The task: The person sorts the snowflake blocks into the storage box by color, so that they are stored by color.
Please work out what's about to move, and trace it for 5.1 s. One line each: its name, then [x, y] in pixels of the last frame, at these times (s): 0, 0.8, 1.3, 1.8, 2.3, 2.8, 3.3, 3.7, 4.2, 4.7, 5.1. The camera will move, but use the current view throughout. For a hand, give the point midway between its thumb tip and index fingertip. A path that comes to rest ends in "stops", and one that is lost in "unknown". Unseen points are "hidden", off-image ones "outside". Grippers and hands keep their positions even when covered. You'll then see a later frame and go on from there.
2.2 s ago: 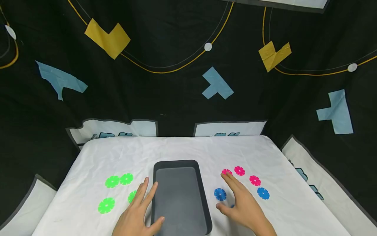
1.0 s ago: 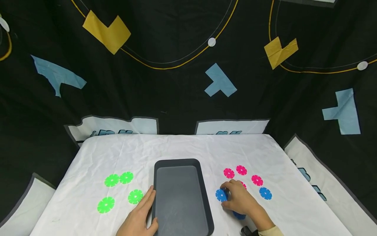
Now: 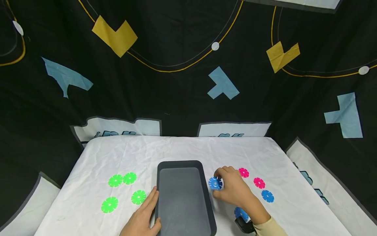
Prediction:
blue snowflake block: [216, 184] [192, 176] [176, 177] [168, 176] stops
right hand: [209, 184] [187, 177] [172, 176] [164, 176] [164, 175] [175, 171] [189, 174] [201, 181] [216, 190] [222, 198] [227, 208]

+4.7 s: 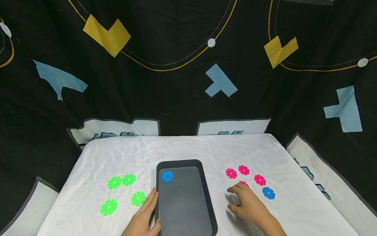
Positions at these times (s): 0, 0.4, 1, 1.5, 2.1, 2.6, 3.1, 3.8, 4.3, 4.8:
blue snowflake block: [242, 213] [242, 213] [243, 211] [242, 212] [232, 203] [217, 192] [203, 188] [182, 187] [170, 190] [165, 191]
right hand: [223, 197] [228, 207] [234, 214] [233, 215] [225, 203] [210, 192] [196, 188] [176, 187] [165, 190] [161, 190]

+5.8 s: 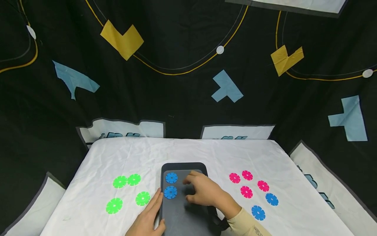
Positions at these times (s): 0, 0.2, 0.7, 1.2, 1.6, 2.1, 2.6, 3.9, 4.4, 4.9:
blue snowflake block: [258, 212] [258, 212] [258, 212] [258, 212] [258, 212] [259, 212] [257, 215] [230, 200] [215, 195] [199, 194]
right hand: [180, 189] [187, 190] [206, 193] [225, 200] [237, 208] [248, 217] [249, 217] [223, 202] [211, 197] [195, 194]

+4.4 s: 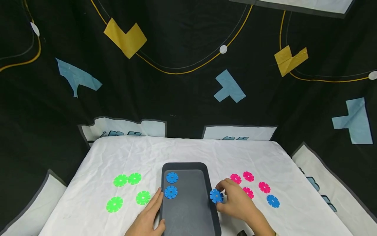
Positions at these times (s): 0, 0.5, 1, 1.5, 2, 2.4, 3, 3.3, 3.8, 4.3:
blue snowflake block: [216, 196] [200, 194] [180, 207] [170, 210] stops
right hand: [211, 197] [196, 194] [176, 205] [167, 208] [168, 204] [179, 198] [203, 193] [214, 195] [232, 197] [257, 197]

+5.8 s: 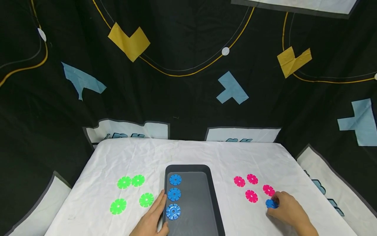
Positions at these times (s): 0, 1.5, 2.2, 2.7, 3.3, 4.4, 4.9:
blue snowflake block: [272, 204] [225, 198] [205, 205] [191, 218] [178, 229] stops
right hand: [263, 205] [219, 198] [198, 205] [184, 216] [169, 229] [188, 199] [212, 180]

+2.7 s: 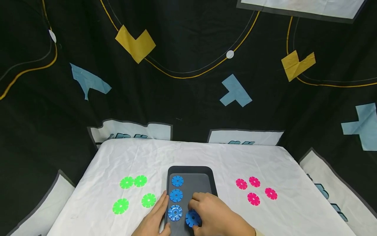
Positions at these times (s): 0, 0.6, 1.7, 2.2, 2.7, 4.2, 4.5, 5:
blue snowflake block: [193, 219] [180, 230] stops
pink snowflake block: [242, 184] [242, 184] [242, 184] [242, 184] [242, 184] [232, 182] [224, 181] [211, 180]
right hand: [186, 217] [172, 230] [191, 200] [215, 182] [232, 181] [226, 181] [219, 181] [206, 180]

